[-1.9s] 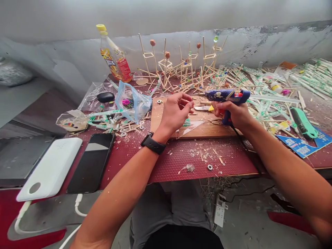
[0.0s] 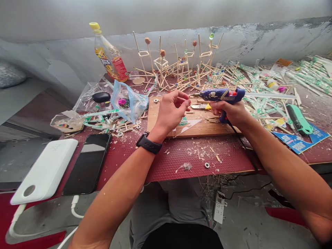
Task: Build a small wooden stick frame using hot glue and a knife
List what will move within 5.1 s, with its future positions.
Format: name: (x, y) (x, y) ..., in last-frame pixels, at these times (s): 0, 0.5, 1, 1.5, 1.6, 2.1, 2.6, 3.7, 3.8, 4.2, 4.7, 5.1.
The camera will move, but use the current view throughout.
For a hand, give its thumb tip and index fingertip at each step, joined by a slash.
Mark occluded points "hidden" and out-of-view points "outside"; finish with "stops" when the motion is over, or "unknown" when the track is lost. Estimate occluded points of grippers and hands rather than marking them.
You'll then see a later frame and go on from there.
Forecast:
blue hot glue gun: (224, 95) (222, 96) hidden (315, 116) (311, 120) stops
short wooden stick: (189, 98) (189, 98) (187, 96) (185, 93) (185, 91) (180, 92) (186, 98) (189, 102) stops
left hand: (190, 102)/(189, 102) (190, 102)/(189, 101) (188, 98)/(187, 100) (186, 95)/(185, 97) (186, 94)/(184, 96) (180, 94)/(180, 95) (185, 100)/(186, 101) (192, 104)/(190, 105) stops
right hand: (208, 105)/(216, 110) (209, 106)/(217, 109) (281, 79)/(292, 87) unknown

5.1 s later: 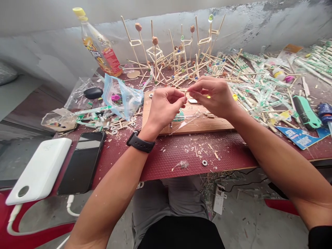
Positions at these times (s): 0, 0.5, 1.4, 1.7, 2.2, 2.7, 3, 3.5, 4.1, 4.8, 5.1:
left hand: (187, 100)/(188, 102) (186, 101)/(188, 103) (185, 101)/(187, 103) (184, 98)/(185, 99) (184, 99)/(186, 102) (186, 100)/(187, 101) (185, 99)/(185, 98) (180, 96)/(181, 92) (180, 98)/(183, 90) (185, 98)/(182, 91) (178, 100)/(179, 89)
right hand: (188, 94)/(185, 96) (188, 95)/(185, 97) (188, 97)/(185, 99) (187, 99)/(184, 85) (188, 95)/(185, 96) (189, 96)/(186, 97) (189, 96)/(187, 97) (187, 99)/(185, 98) (187, 99)/(185, 100) (186, 100)/(185, 101) (193, 92)/(193, 95)

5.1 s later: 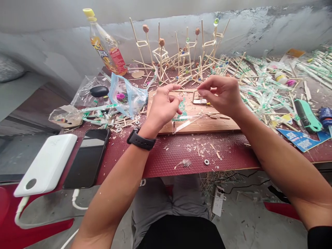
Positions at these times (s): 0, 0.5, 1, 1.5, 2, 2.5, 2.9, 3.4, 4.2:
left hand: (182, 100)/(183, 90) (190, 106)/(187, 96) (188, 102)/(190, 105) (192, 90)/(189, 95) (193, 95)/(190, 89) (199, 98)/(192, 89) (201, 101)/(193, 90) (197, 97)/(190, 91) (201, 99)/(193, 103)

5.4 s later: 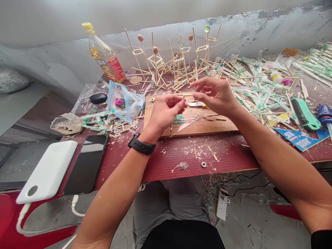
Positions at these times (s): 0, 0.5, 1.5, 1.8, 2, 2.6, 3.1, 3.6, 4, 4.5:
short wooden stick: (188, 95) (188, 96) (187, 91) (187, 90) (187, 89) (187, 91) (188, 90) (189, 89) (188, 89) (183, 89)
left hand: (188, 102)/(187, 104) (186, 98)/(186, 102) (181, 97)/(183, 96) (184, 94)/(181, 98) (181, 92)/(182, 98) (185, 94)/(182, 98) (180, 95)/(182, 92) (185, 98)/(181, 90) (184, 96)/(180, 90) (187, 97)/(180, 90)
right hand: (189, 96)/(190, 89) (202, 87)/(217, 95) (185, 97)/(189, 101) (186, 97)/(189, 101) (186, 97)/(189, 101) (187, 98)/(188, 102) (188, 97)/(189, 102) (188, 96)/(191, 102) (187, 96)/(191, 101) (183, 102)/(188, 108)

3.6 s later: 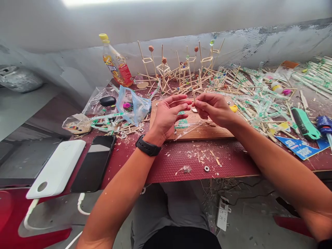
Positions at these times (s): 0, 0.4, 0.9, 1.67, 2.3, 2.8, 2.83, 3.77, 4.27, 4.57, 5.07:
short wooden stick: (195, 97) (194, 97) (189, 96) (186, 98) (186, 101) stops
left hand: (190, 105)/(187, 97) (189, 103)/(186, 97) (193, 104)/(186, 97) (194, 104)/(185, 91) (202, 108)/(189, 95) (194, 111)/(189, 96) (194, 111)/(189, 96) (195, 112)/(189, 95) (194, 111)/(186, 90) (194, 111)/(185, 93) (194, 112)/(187, 93)
right hand: (194, 103)/(196, 108) (193, 103)/(196, 107) (189, 109)/(193, 113) (192, 104)/(189, 100) (194, 105)/(193, 105) (195, 104)/(193, 108) (195, 104)/(193, 108) (196, 106)/(195, 107) (195, 105)/(194, 102) (226, 72)/(218, 81) (267, 82)/(261, 82)

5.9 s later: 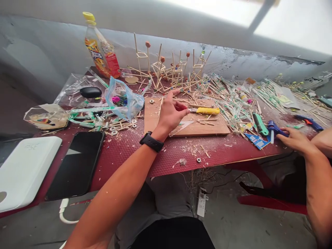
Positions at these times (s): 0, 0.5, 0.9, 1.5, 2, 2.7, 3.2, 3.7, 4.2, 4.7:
blue hot glue gun: (276, 129) (269, 96) (219, 113) (213, 117) (213, 117) (214, 118) (215, 117) (220, 114) (220, 116) (218, 116)
left hand: (189, 112)/(182, 92) (189, 109)/(182, 91) (187, 108)/(181, 90) (189, 109)/(184, 91) (190, 109)/(185, 90) (191, 108)/(186, 91) (190, 108)/(187, 91) (189, 107)/(187, 92) (188, 109)/(191, 97) (187, 110)/(191, 97)
right hand: (277, 136)/(281, 132) (246, 104)/(251, 107) (207, 115)/(212, 118) (204, 119)/(213, 122) (204, 119)/(214, 122) (205, 119)/(214, 122) (205, 118)/(215, 121) (210, 115)/(219, 120) (208, 117)/(217, 120) (207, 119)/(218, 122)

